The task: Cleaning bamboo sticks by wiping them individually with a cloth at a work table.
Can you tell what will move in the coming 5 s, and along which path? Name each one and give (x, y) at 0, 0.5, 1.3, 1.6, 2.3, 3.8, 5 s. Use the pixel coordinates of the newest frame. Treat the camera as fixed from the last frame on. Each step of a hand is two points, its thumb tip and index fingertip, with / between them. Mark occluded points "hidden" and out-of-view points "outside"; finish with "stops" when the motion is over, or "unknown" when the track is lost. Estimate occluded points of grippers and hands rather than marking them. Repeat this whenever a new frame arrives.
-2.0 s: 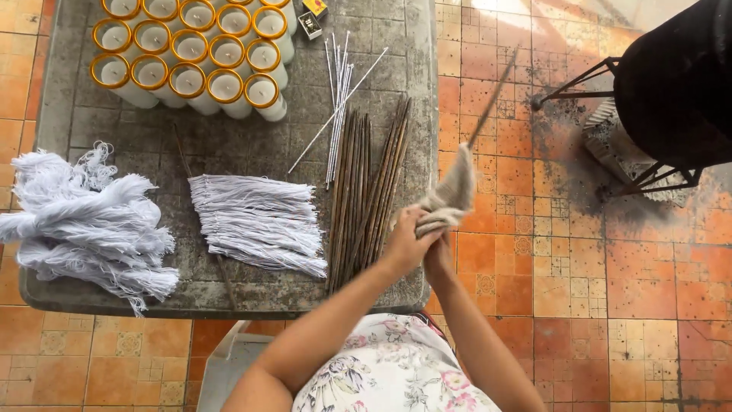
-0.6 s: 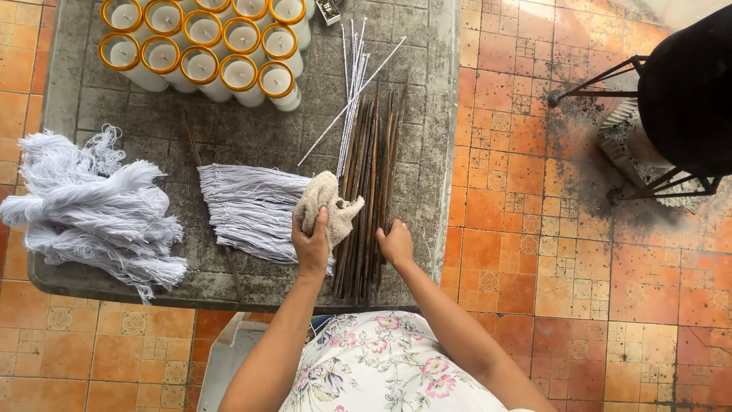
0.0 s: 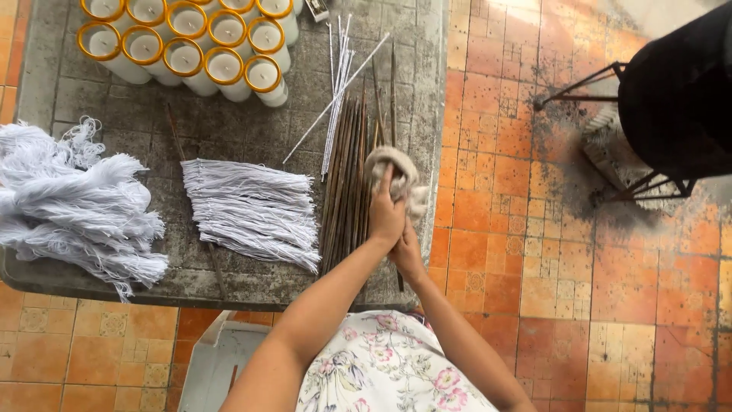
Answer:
beige cloth: (396, 177) (399, 167) (417, 205) (411, 209) (306, 214) (309, 204) (311, 198)
pair of bamboo sticks: (395, 166) (402, 180) (396, 198) (439, 148) (405, 167) (414, 166) (403, 166)
left hand: (407, 190)/(390, 158) (410, 173)/(384, 166) (429, 209)/(405, 198) (425, 223)/(414, 206) (312, 217)/(299, 207) (323, 209)/(307, 200) (326, 197)/(316, 194)
right hand: (393, 225)/(387, 227) (405, 234)/(398, 240) (405, 224)/(401, 238) (427, 150)/(417, 152) (399, 154)/(419, 132) (393, 219)/(416, 200) (371, 217)/(364, 215)

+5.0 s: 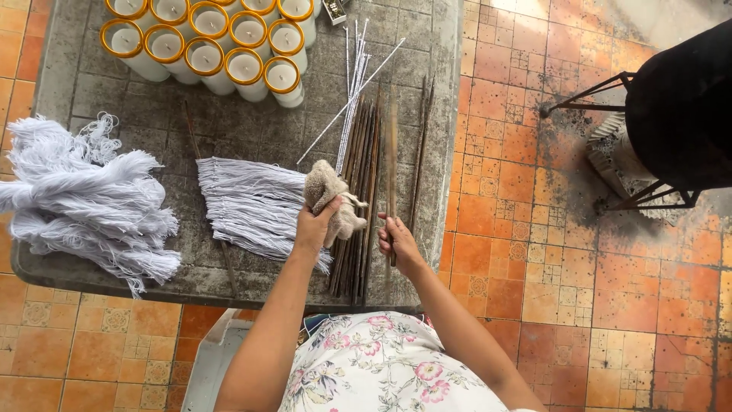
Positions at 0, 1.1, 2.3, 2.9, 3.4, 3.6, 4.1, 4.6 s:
beige cloth: (332, 199) (339, 64) (399, 200) (371, 247) (365, 248) (341, 230) (345, 223) (344, 218)
pair of bamboo sticks: (391, 177) (441, 197) (410, 164) (424, 141) (444, 149) (446, 169) (416, 174) (413, 171)
left hand: (348, 198)/(336, 194) (357, 90)/(342, 72) (416, 210)/(407, 194) (387, 253)/(369, 249) (376, 258)/(360, 245) (355, 233)/(343, 228) (337, 232)/(330, 223) (344, 225)/(335, 217)
right hand: (387, 220)/(380, 217) (437, 237)/(423, 241) (420, 121)/(407, 119) (449, 94)/(438, 99) (443, 139)/(438, 140) (439, 171)/(448, 161) (406, 194)/(413, 167) (392, 173)/(416, 153)

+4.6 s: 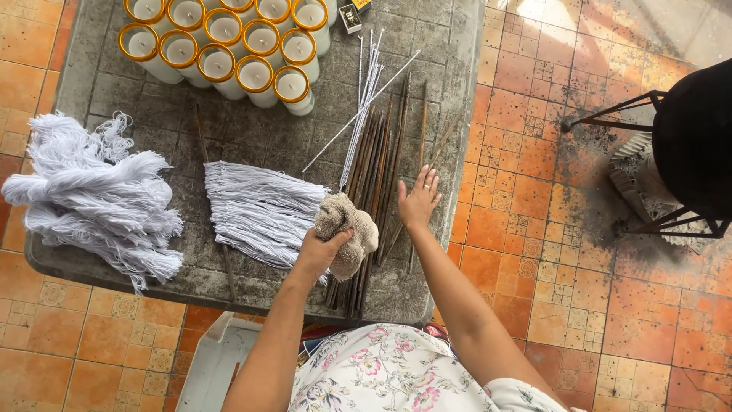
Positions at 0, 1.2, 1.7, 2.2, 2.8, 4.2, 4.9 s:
beige cloth: (345, 232) (328, 218) (391, 189) (371, 131) (357, 219) (362, 200) (334, 195)
pair of bamboo sticks: hidden (375, 216) (380, 198) (378, 224) (430, 194) (431, 183) (423, 180)
left hand: (344, 240)/(336, 230) (331, 227)/(324, 216) (400, 216)/(390, 179) (380, 123)/(369, 117) (375, 212)/(361, 207) (379, 196)/(360, 188) (349, 189)/(338, 184)
right hand: (400, 186)/(425, 168) (368, 247)/(381, 241) (394, 232)/(384, 241) (400, 249)/(388, 271) (421, 184)/(412, 195) (430, 213)/(440, 196) (358, 242)/(377, 231)

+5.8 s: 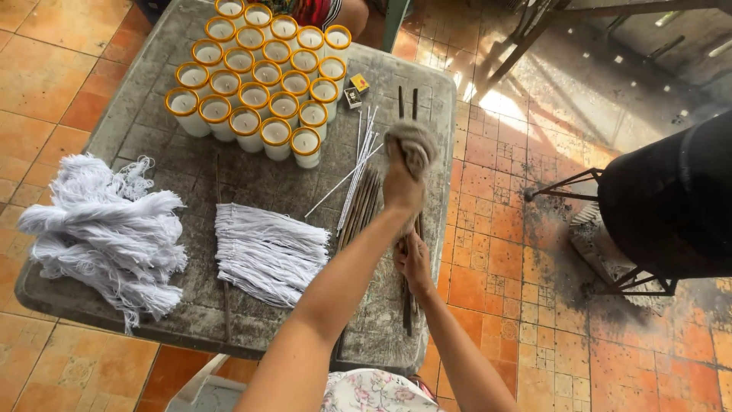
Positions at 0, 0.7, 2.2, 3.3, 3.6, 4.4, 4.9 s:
beige cloth: (412, 147) (405, 226) (333, 259) (376, 303) (377, 302) (373, 302) (377, 310)
pair of bamboo sticks: (408, 212) (446, 198) (481, 197) (419, 228) (424, 234) (423, 224) (417, 216)
left hand: (420, 172)/(399, 136) (411, 240)/(400, 227) (351, 263)/(332, 258) (396, 294)/(379, 295) (394, 298)/(373, 302) (404, 294)/(370, 300) (398, 306)/(368, 312)
right hand: (413, 233)/(395, 244) (441, 208)/(431, 205) (475, 199)/(469, 190) (416, 249)/(415, 245) (419, 245)/(418, 241) (417, 236)/(419, 229) (389, 241)/(399, 224)

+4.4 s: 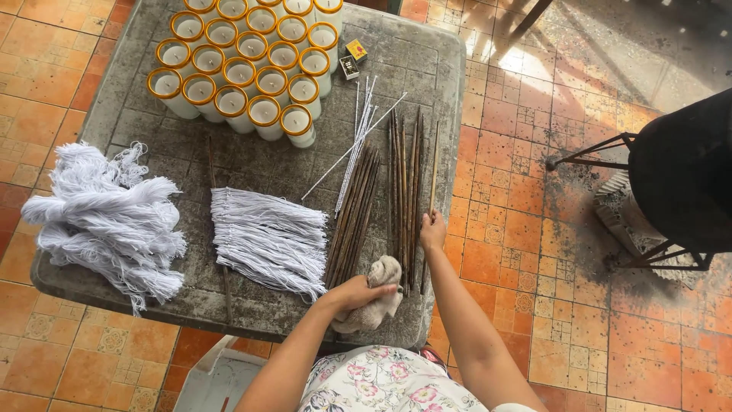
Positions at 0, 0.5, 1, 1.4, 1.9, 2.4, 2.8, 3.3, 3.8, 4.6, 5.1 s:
beige cloth: (374, 294) (379, 302) (326, 301) (300, 248) (375, 257) (406, 205) (389, 260) (336, 265) (321, 205) (375, 228) (402, 144)
pair of bamboo sticks: hidden hidden hidden (349, 252) (369, 251) (398, 245) (414, 202) (397, 214) (394, 209) hidden hidden
pair of bamboo sticks: hidden hidden hidden hidden hidden hidden hidden hidden hidden (376, 232) (397, 222)
left hand: (405, 288)/(373, 290) (399, 299)/(371, 302) (329, 320)/(337, 295) (292, 253)/(296, 230) (372, 245)/(364, 234) (407, 201)/(385, 184) (403, 255)/(407, 261) (355, 282)/(346, 308) (330, 225)/(316, 207) (388, 250)/(368, 209) (415, 146)/(398, 127)
right hand: (426, 218)/(429, 210) (395, 226)/(405, 207) (374, 252)/(378, 229) (343, 283)/(358, 272) (364, 272)/(371, 258) (402, 254)/(395, 259) (399, 207)/(391, 218) (400, 221)/(410, 219) (340, 260)/(359, 252) (369, 254)/(359, 260) (403, 258)/(388, 274)

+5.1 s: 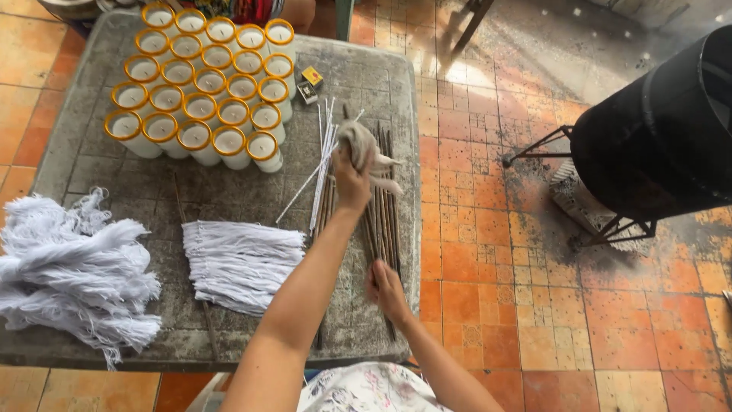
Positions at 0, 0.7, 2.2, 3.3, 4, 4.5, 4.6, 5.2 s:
beige cloth: (364, 154) (370, 305) (306, 233) (353, 234) (288, 243) (267, 239) (269, 241) (340, 237)
pair of bamboo sticks: (371, 229) (377, 193) hidden hidden hidden hidden hidden hidden
pair of bamboo sticks: hidden hidden (341, 253) (368, 174) (350, 224) (341, 215) (341, 215) hidden
pair of bamboo sticks: hidden hidden (303, 238) (303, 238) (303, 238) (298, 240) (300, 239) (342, 233)
left hand: (376, 155)/(358, 140) (369, 293)/(353, 276) (315, 234)/(300, 227) (364, 241)/(357, 232) (297, 249)/(273, 239) (273, 241)/(251, 233) (277, 241)/(255, 231) (369, 247)/(340, 227)
right hand: (380, 262)/(369, 280) (379, 210)/(379, 230) (338, 276)/(346, 273) (365, 203)/(357, 205) (353, 257)/(354, 224) (307, 272)/(319, 261) (312, 271)/(322, 260) (356, 261)/(347, 255)

